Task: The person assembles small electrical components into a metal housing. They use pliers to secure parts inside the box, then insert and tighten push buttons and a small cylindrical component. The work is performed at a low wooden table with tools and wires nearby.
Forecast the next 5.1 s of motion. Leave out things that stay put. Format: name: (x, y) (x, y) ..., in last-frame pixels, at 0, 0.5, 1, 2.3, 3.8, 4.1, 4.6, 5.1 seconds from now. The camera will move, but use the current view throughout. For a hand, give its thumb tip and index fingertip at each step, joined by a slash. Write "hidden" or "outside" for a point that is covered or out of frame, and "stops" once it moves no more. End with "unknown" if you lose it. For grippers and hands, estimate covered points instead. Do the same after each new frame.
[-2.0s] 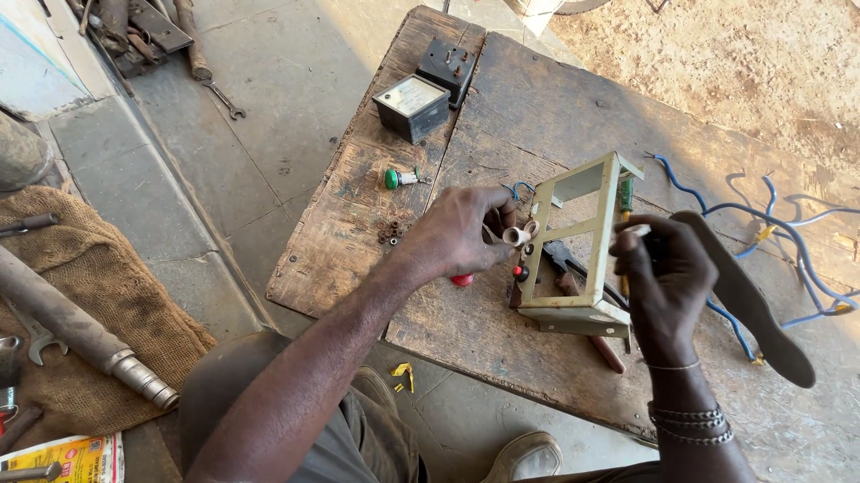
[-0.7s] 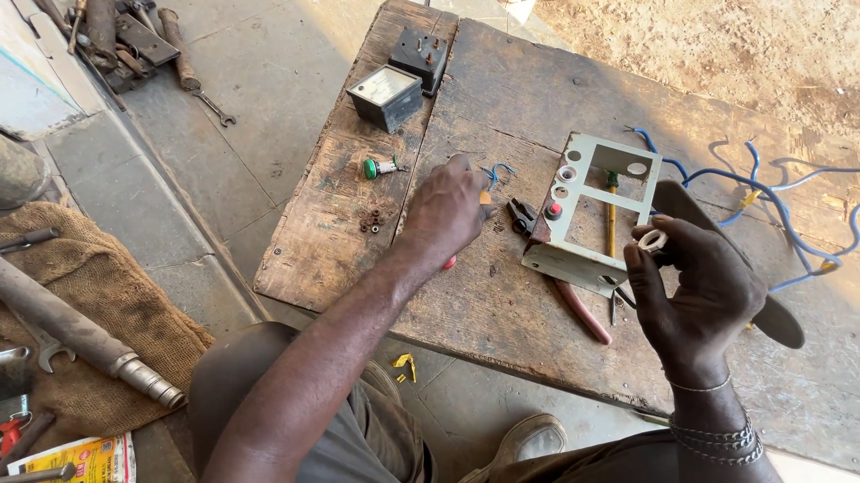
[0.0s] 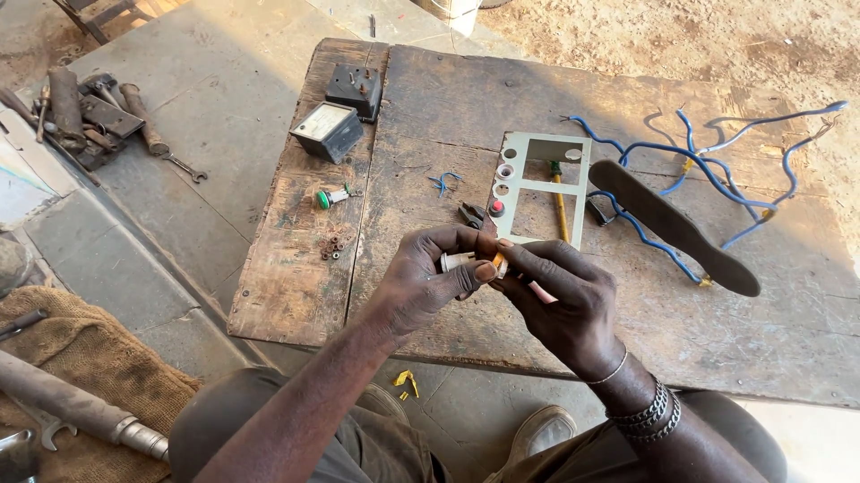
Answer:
white indicator lamp body: (457, 262) (453, 258) (458, 245) (484, 261) (490, 251) stops
orange lens cap: (497, 262) (489, 256) (524, 250) (498, 260) (470, 242) stops
white plastic ring nut: (504, 267) (547, 243) (564, 258) hidden (529, 256) (515, 253) (513, 258) (530, 245)
left hand: (495, 273)/(498, 252) (485, 259)/(489, 240) (455, 237)/(484, 224) (482, 264)/(483, 250) (476, 255)/(481, 232) (484, 264)/(483, 236) stops
right hand: (494, 279)/(501, 243) (521, 268)/(526, 233) (516, 266)/(524, 245) (498, 278)/(502, 244) (532, 262)/(531, 248) (529, 266)/(520, 244) (517, 277)/(521, 254) (532, 263)/(539, 254)

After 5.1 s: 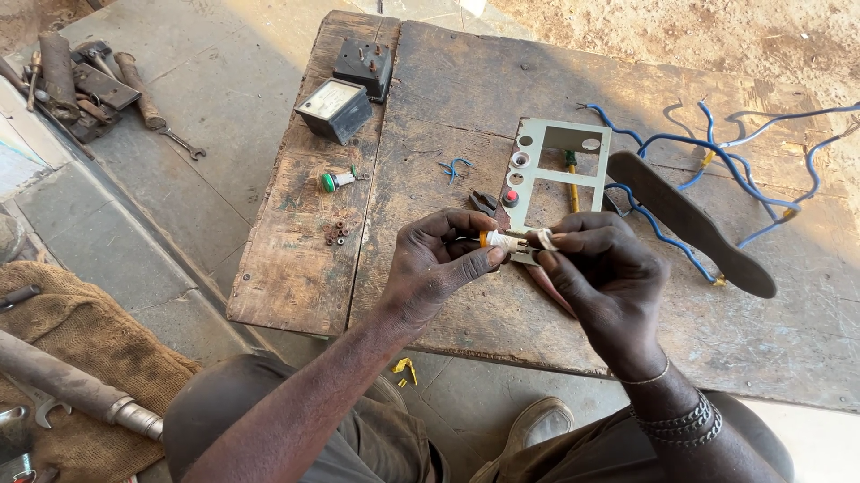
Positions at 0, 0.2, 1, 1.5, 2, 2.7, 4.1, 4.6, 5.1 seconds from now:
white indicator lamp body: (504, 243) (508, 247) (508, 260) (518, 268) (516, 270) (519, 272) (530, 262) (530, 266) (515, 269)
orange lens cap: (484, 240) (487, 242) (502, 251) (501, 270) (498, 270) (503, 275) (513, 258) (508, 265) (496, 268)
white plastic ring nut: (546, 240) (525, 251) (512, 263) (524, 265) (520, 268) (523, 268) (533, 262) (526, 266) (517, 269)
left hand: (496, 258)/(494, 230) (498, 263)/(494, 235) (497, 263)/(504, 242) (507, 281)/(512, 257) (505, 279)/(507, 258) (512, 285)/(516, 264) (514, 279)/(514, 248) (514, 289)/(515, 247) (516, 287)/(510, 253)
right hand: (547, 259)/(555, 250) (530, 271)/(539, 264) (516, 278)/(526, 265) (517, 272)/(524, 263) (519, 280)/(521, 256) (529, 275)/(540, 233) (528, 275)/(536, 252) (553, 259)/(523, 263) (525, 272)/(517, 269)

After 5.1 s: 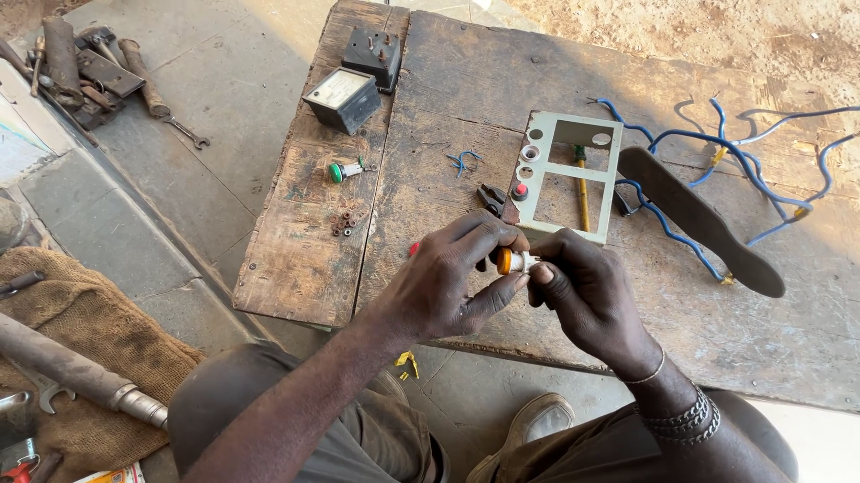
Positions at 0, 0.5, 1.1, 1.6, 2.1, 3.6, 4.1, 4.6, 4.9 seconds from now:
orange lens cap: (505, 262) (500, 262) (504, 272) (502, 261) (510, 265) (513, 260) (507, 243) (515, 250) (515, 262)
white plastic ring nut: (525, 263) (523, 263) (528, 274) (530, 270) (532, 266) (537, 259) (538, 251) (533, 255) (537, 261)
left hand: (524, 281)/(520, 247) (528, 276)/(513, 256) (528, 297)/(531, 257) (525, 269)/(511, 263) (534, 281)/(524, 256) (525, 272)/(530, 245) (508, 255)/(513, 229) (517, 264)/(519, 244) (525, 277)/(525, 251)
right hand: (534, 266)/(526, 263) (538, 267)/(522, 281) (549, 261)/(527, 286) (537, 267)/(534, 284) (544, 262)/(536, 284) (543, 263)/(534, 256) (531, 269)/(546, 248) (527, 276)/(541, 253) (537, 275)/(537, 255)

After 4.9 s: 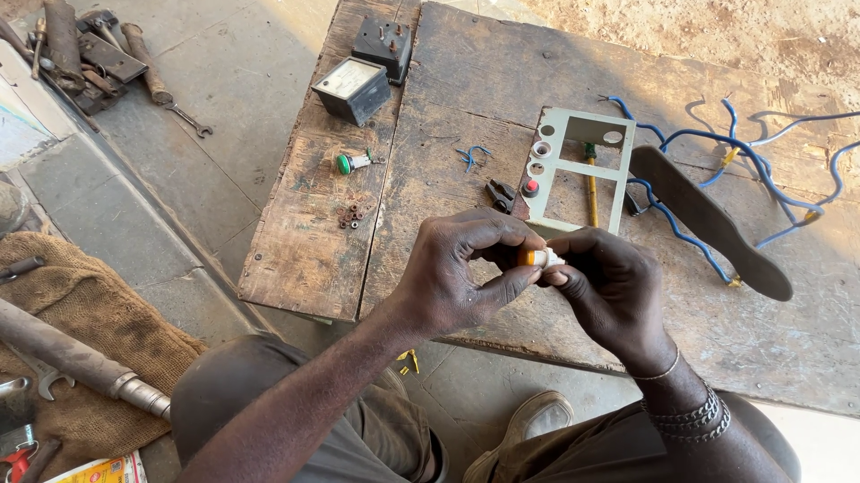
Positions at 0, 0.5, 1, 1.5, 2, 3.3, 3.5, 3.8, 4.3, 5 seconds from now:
left hand: (538, 273)/(538, 246) (537, 274)/(542, 248) (543, 287)/(549, 260) (543, 288)/(548, 244) (538, 277)/(534, 225) (540, 282)/(532, 232) (541, 283)/(533, 231) (541, 281)/(534, 232) (541, 279)/(531, 229) (542, 278)/(525, 230)
right hand: (548, 271)/(548, 251) (559, 270)/(572, 223) (566, 253)/(560, 217) (563, 249)/(558, 218) (563, 251)/(551, 227) (569, 254)/(553, 229) (565, 252)/(549, 226) stops

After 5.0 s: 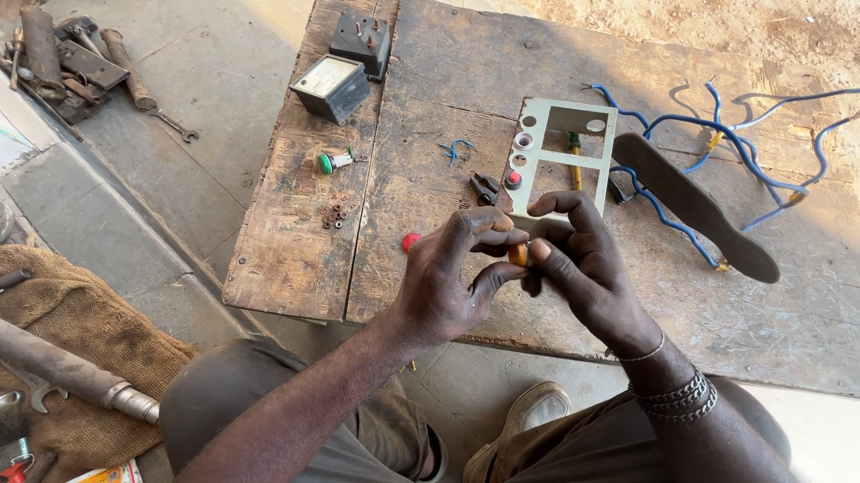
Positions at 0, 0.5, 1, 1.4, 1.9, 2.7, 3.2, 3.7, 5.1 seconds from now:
left hand: (525, 271)/(505, 223) (525, 271)/(504, 224) (525, 271)/(503, 223) (524, 272)/(504, 224) (520, 266)/(500, 220) (524, 273)/(517, 232) (518, 274)/(513, 243) (519, 275)/(515, 249) (515, 273)/(503, 254)

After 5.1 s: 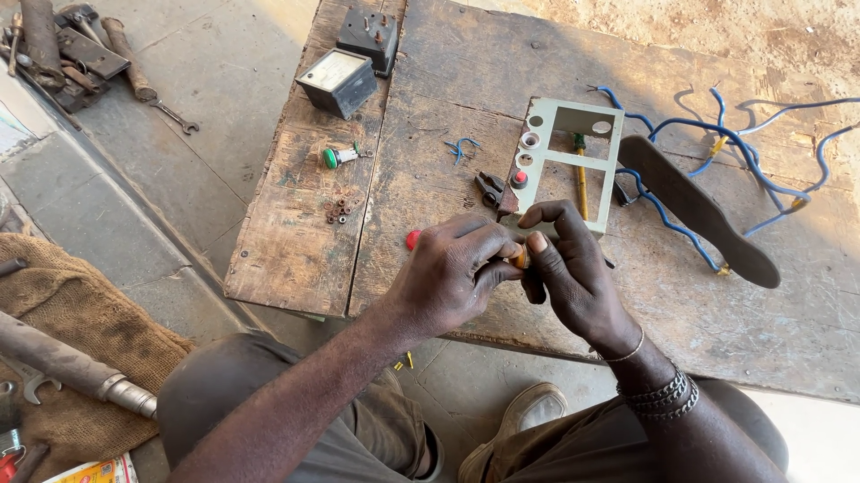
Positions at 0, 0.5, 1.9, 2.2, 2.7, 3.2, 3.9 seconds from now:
white indicator lamp body: hidden hidden (532, 254) (525, 248) (529, 252) (405, 153) (338, 168)
orange lens cap: (520, 256) (499, 234) (515, 254) (511, 247) (514, 250) (388, 155) (324, 170)
white plastic ring nut: hidden hidden (526, 253) (522, 246) (521, 250) (397, 154) (332, 169)
left hand: (519, 273)/(508, 253) (509, 251)/(498, 230) (516, 269)/(516, 239) (513, 261)/(515, 230) (518, 268)/(514, 239) (403, 172)/(392, 150) (341, 181)/(328, 157)
right hand: (534, 239)/(528, 221) (527, 250)/(528, 235) (528, 264)/(535, 250) (529, 255)/(529, 241) (518, 263)/(523, 237) (540, 230)/(548, 203) (608, 189)/(627, 176)

